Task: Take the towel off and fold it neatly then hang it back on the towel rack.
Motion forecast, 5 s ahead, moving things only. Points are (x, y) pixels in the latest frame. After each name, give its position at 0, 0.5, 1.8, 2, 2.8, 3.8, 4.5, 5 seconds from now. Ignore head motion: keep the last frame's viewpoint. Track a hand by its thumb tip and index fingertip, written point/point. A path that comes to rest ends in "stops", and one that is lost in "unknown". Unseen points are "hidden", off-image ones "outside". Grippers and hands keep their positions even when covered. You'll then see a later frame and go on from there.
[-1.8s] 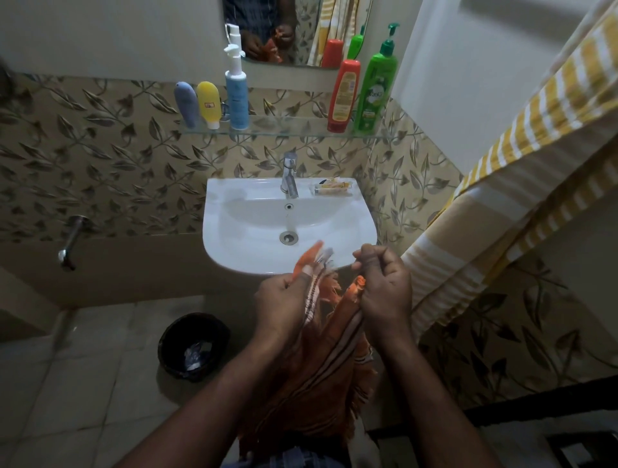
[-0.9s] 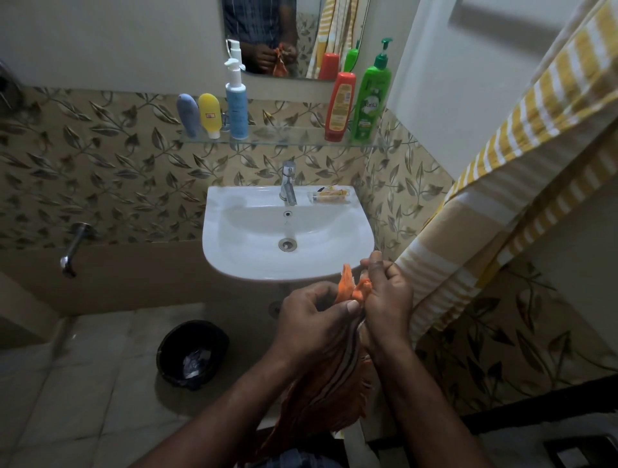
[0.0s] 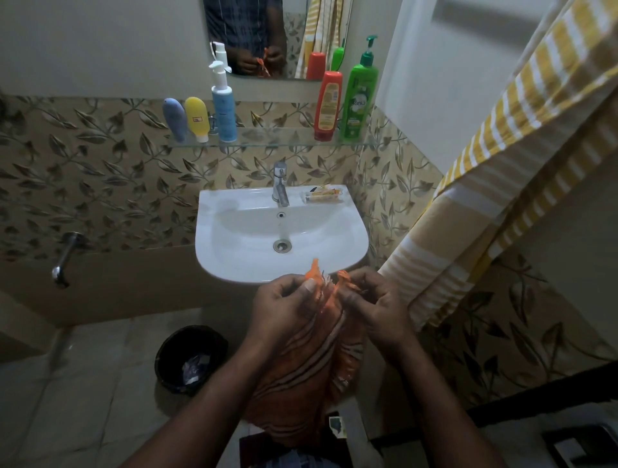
orange striped fringed towel: (311, 362) (306, 353) (307, 355) (308, 359) (313, 356) (315, 371) (344, 342) (325, 306)
left hand: (313, 281)/(319, 288) (313, 279)/(319, 276) (316, 275)/(326, 273) (318, 283)/(326, 276) (328, 292)/(331, 290) (328, 303)/(333, 302) (335, 297)/(327, 285) (327, 255)/(326, 253)
right hand: (336, 289)/(338, 287) (319, 275)/(321, 276) (323, 277)/(335, 273) (325, 278)/(336, 275) (335, 277)/(336, 276) (329, 314)/(327, 278) (351, 268)/(357, 270) (342, 226)/(347, 230)

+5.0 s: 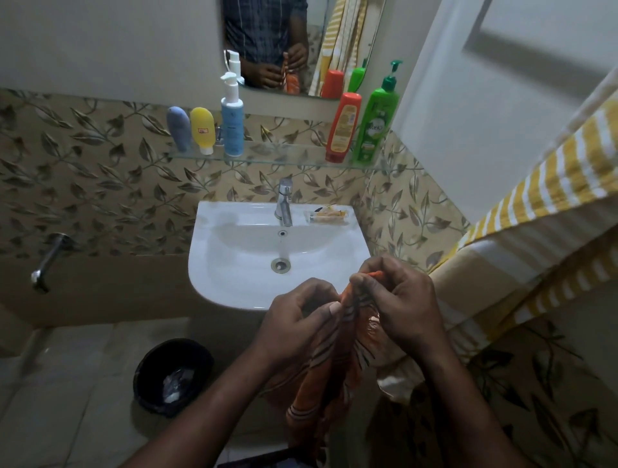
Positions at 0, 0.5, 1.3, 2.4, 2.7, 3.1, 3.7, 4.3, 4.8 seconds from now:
orange striped fringed towel: (330, 367) (311, 350) (315, 347) (313, 354) (318, 348) (338, 340) (353, 329) (346, 326) (333, 325)
left hand: (335, 303)/(334, 299) (325, 307)/(320, 308) (318, 281)/(321, 287) (326, 274)/(331, 274) (332, 295)/(323, 285) (341, 295)/(340, 286) (361, 290)/(353, 289) (345, 278)/(327, 286) (327, 272)/(325, 276)
right hand: (356, 273)/(361, 280) (357, 263)/(363, 269) (372, 250)/(377, 258) (332, 283)/(344, 285) (350, 266)/(359, 269) (380, 254)/(390, 257) (385, 244)/(395, 249) (396, 246)/(403, 249) (385, 253)/(394, 258)

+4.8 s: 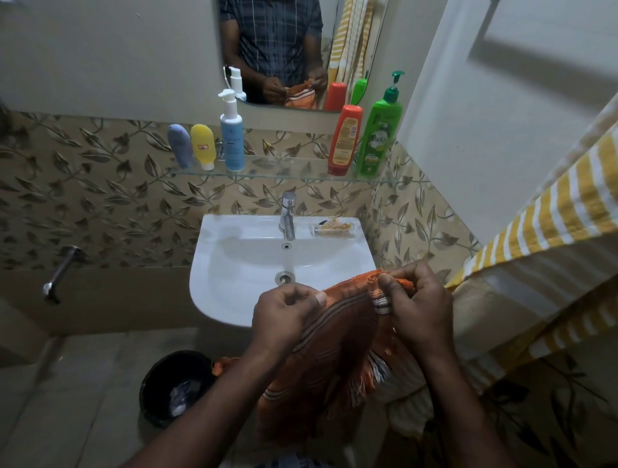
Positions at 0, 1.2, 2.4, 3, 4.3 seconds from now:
orange striped fringed towel: (326, 352) (306, 374) (308, 351) (319, 348) (349, 355)
left hand: (322, 294)/(319, 299) (320, 308)/(316, 290) (258, 281)/(263, 287) (253, 284)/(256, 297) (344, 314)/(337, 306)
right hand: (383, 275)/(393, 281) (336, 296)/(347, 297) (414, 265)/(422, 272) (412, 264)/(421, 272) (377, 250)/(381, 260)

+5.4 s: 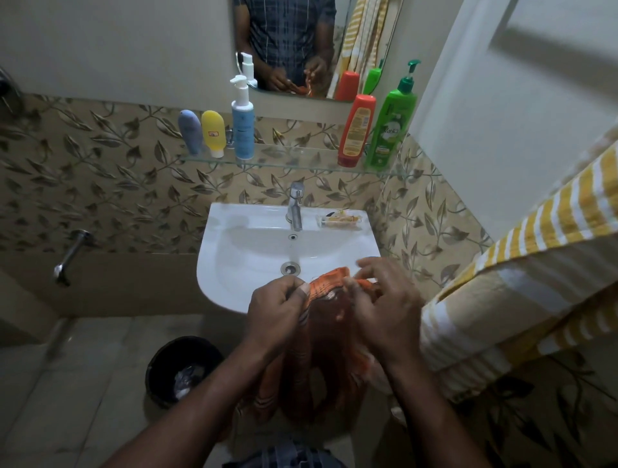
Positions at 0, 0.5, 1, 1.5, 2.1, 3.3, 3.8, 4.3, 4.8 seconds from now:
orange striped fringed towel: (317, 347) (297, 369) (322, 350) (318, 348) (321, 345) (318, 333) (305, 361) (299, 371) (330, 355)
left hand: (303, 286)/(305, 300) (317, 294)/(326, 297) (315, 302)/(317, 314) (324, 302)/(320, 299) (321, 307)/(308, 308) (305, 288)/(296, 292) (321, 298)/(322, 299) (323, 301)/(317, 296) (307, 317)/(324, 307)
right hand: (351, 281)/(359, 277) (323, 303)/(330, 302) (372, 279)/(379, 281) (384, 273)/(392, 274) (378, 269)/(387, 270) (371, 273)/(384, 276) (334, 310)/(330, 299) (329, 308)/(337, 306) (371, 286)/(378, 289)

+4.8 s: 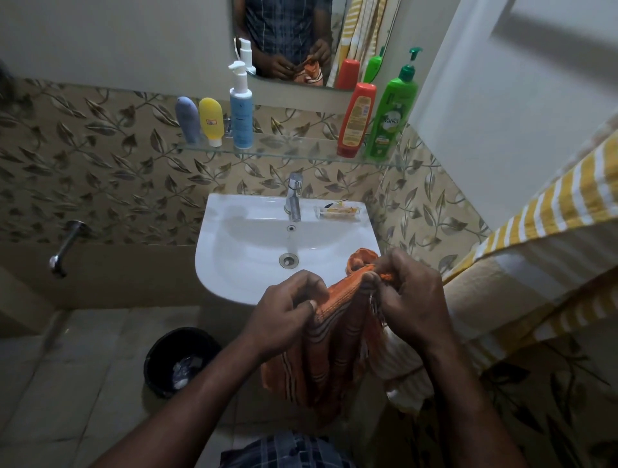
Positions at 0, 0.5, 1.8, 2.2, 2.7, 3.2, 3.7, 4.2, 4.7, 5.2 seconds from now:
orange striped fringed towel: (330, 343) (334, 339) (338, 327) (338, 329) (343, 334) (342, 335) (331, 338) (307, 371) (320, 355) (334, 335)
left hand: (308, 305)/(325, 295) (321, 301)/(332, 296) (334, 299)/(329, 303) (344, 286)/(342, 284) (349, 290)/(344, 296) (342, 286)/(338, 290) (319, 283)/(322, 287) (332, 303)/(336, 303) (307, 308)/(314, 304) (307, 304)/(319, 290)
right hand: (371, 275)/(379, 277) (372, 270)/(381, 272) (385, 262)/(394, 265) (382, 264)/(391, 266) (388, 267)/(397, 268) (391, 267)/(401, 268) (381, 277)/(388, 278) (337, 320)/(343, 316) (354, 297)/(366, 300) (366, 287)/(377, 289)

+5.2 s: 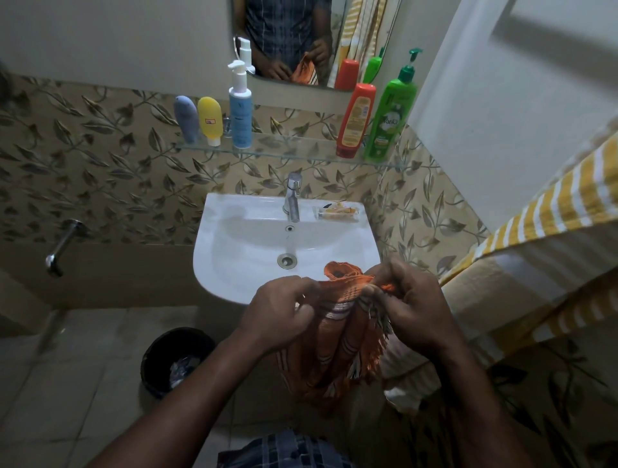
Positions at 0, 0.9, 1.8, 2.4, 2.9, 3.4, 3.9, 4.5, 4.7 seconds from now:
orange striped fringed towel: (333, 336) (327, 341) (300, 369) (316, 355) (335, 332) (340, 334) (332, 336) (307, 367) (310, 370)
left hand: (306, 304)/(318, 290) (307, 281)/(301, 287) (327, 293)/(331, 292) (287, 309)/(293, 292) (281, 281)/(278, 278) (283, 284)/(275, 284) (285, 300)/(301, 302) (295, 319)/(315, 314) (301, 324)/(308, 321)
right hand: (365, 288)/(376, 290) (384, 280)/(400, 284) (330, 307)/(343, 310) (351, 299)/(363, 303) (388, 283)/(402, 291) (400, 275)/(413, 284) (390, 282)/(399, 288) (365, 298)/(369, 305) (354, 302)/(357, 307)

